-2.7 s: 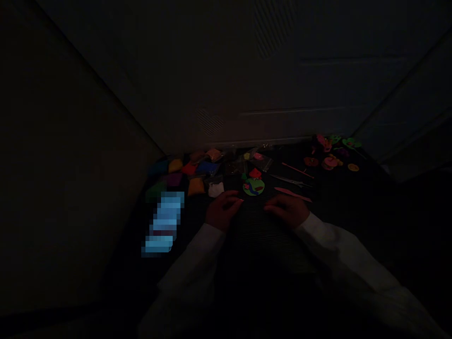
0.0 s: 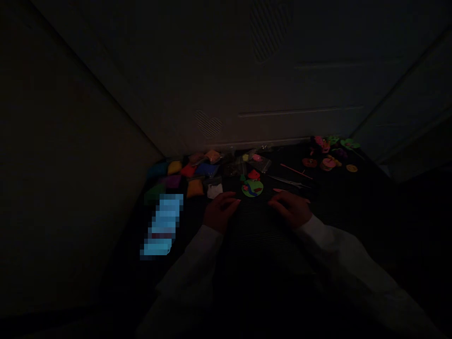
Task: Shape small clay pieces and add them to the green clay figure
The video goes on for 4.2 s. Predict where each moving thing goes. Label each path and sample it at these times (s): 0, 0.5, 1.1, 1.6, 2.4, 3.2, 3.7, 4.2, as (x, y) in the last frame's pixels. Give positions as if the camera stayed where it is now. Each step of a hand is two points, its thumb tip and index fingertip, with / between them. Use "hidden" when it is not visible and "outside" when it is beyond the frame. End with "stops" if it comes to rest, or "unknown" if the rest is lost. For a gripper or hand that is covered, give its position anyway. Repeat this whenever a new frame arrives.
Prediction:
tiny pink clay piece: (239, 201) (242, 204) (244, 205) (242, 206) (243, 206) (260, 213) hidden hidden
left hand: (240, 202)/(235, 195) (242, 203)/(238, 196) (245, 208)/(245, 206) (241, 207)/(243, 206) (242, 207)/(243, 205) (252, 214)/(254, 209) (261, 226)/(265, 215) (263, 230)/(264, 213)
right hand: (268, 205)/(270, 205) (262, 216)/(258, 207) (264, 211)/(261, 209) (267, 223)/(259, 212) (266, 227)/(257, 215) (287, 199)/(287, 192) stops

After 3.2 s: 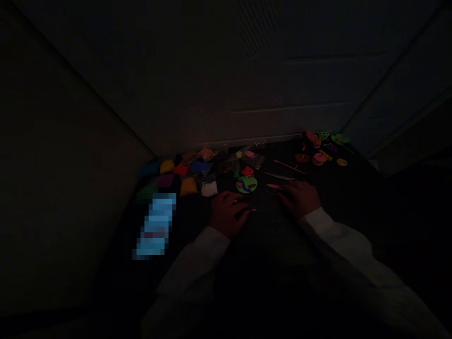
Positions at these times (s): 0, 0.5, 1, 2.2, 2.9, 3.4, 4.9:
pink plastic sculpting knife: (285, 190) (284, 189) (285, 189) (284, 190) (285, 190) (270, 208) (269, 210)
left hand: (246, 210)/(248, 205) (255, 221)/(258, 211) (257, 225)/(258, 208) (263, 227)/(260, 206) (255, 207)/(255, 206) (255, 209)/(256, 208) (245, 210)/(246, 207)
right hand: (280, 194)/(280, 187) (282, 191)/(281, 188) (283, 192)/(281, 188) (283, 192)/(281, 189) (285, 190)/(284, 191) (271, 213)/(268, 208) (268, 215)/(269, 215)

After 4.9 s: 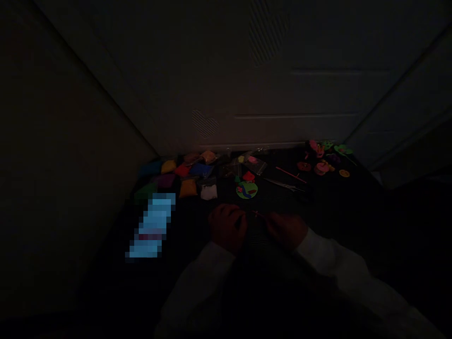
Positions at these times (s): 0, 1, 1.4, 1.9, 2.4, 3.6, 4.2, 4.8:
pink plastic sculpting knife: (269, 218) (269, 218) (282, 208) (281, 200) stops
tiny pink clay piece: (256, 215) (257, 216) (254, 211) (250, 208) (234, 203) (240, 198) stops
left hand: (244, 217)/(246, 214) (256, 217)/(256, 213) (254, 217)/(254, 216) (251, 218)/(252, 216) (234, 201)/(235, 201) (240, 199)/(239, 196) (242, 202)/(244, 194) (242, 201)/(244, 194)
right hand: (268, 224)/(268, 224) (268, 222)/(268, 223) (279, 213)/(274, 206) (262, 221)/(253, 207) (261, 217)/(258, 214) (259, 213)/(260, 210) (259, 214)/(255, 211) (264, 228)/(257, 211)

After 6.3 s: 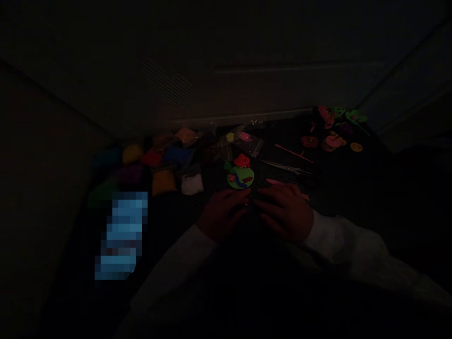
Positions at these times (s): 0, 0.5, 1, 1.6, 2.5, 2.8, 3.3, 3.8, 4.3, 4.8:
left hand: (245, 210)/(250, 190) (241, 208)/(248, 185) (231, 203)/(233, 189) (227, 198)/(228, 194) stops
right hand: (265, 217)/(255, 202) (267, 213)/(257, 202) (254, 225)/(244, 207) (255, 225)/(245, 211) (255, 232)/(245, 211) (254, 232)/(245, 212) (263, 218)/(254, 203) (258, 225)/(249, 208) (257, 227)/(247, 211) (257, 226)/(250, 207)

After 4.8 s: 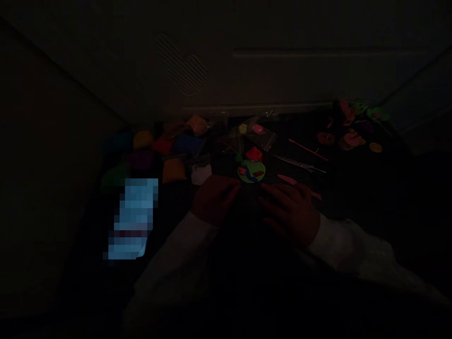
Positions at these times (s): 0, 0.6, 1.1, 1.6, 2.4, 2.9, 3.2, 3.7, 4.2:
left hand: (240, 189)/(240, 184) (240, 189)/(240, 184) (240, 189)/(241, 185) (241, 190)/(241, 185) (241, 190)/(241, 185) (241, 190)/(241, 185) (246, 193)/(246, 189) (254, 198)/(255, 195) (260, 206)/(262, 200)
right hand: (266, 221)/(259, 201) (268, 219)/(260, 205) (268, 220)/(259, 204) (267, 222)/(258, 206) (274, 215)/(265, 197) (278, 214)/(268, 204) (276, 206)/(268, 196) (271, 204)/(267, 200) (271, 208)/(266, 202)

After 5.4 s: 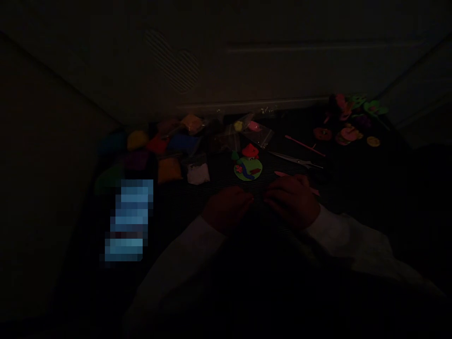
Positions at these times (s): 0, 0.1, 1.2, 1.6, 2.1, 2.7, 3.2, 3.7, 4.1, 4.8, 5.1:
left hand: (252, 202)/(253, 200) (252, 203)/(253, 200) (249, 203)/(253, 196) (242, 191)/(239, 192) (233, 182)/(233, 182) (231, 178)/(234, 173) (239, 186)/(236, 184) (243, 191)/(242, 188) (235, 182)/(237, 188) (229, 181)/(227, 183) (234, 188)/(226, 184)
right hand: (267, 200)/(264, 196) (267, 200)/(264, 195) (264, 210)/(253, 200) (267, 209)/(257, 201) (263, 214)/(252, 201) (262, 215)/(252, 202) (264, 212)/(256, 195) (280, 193)/(274, 183) stops

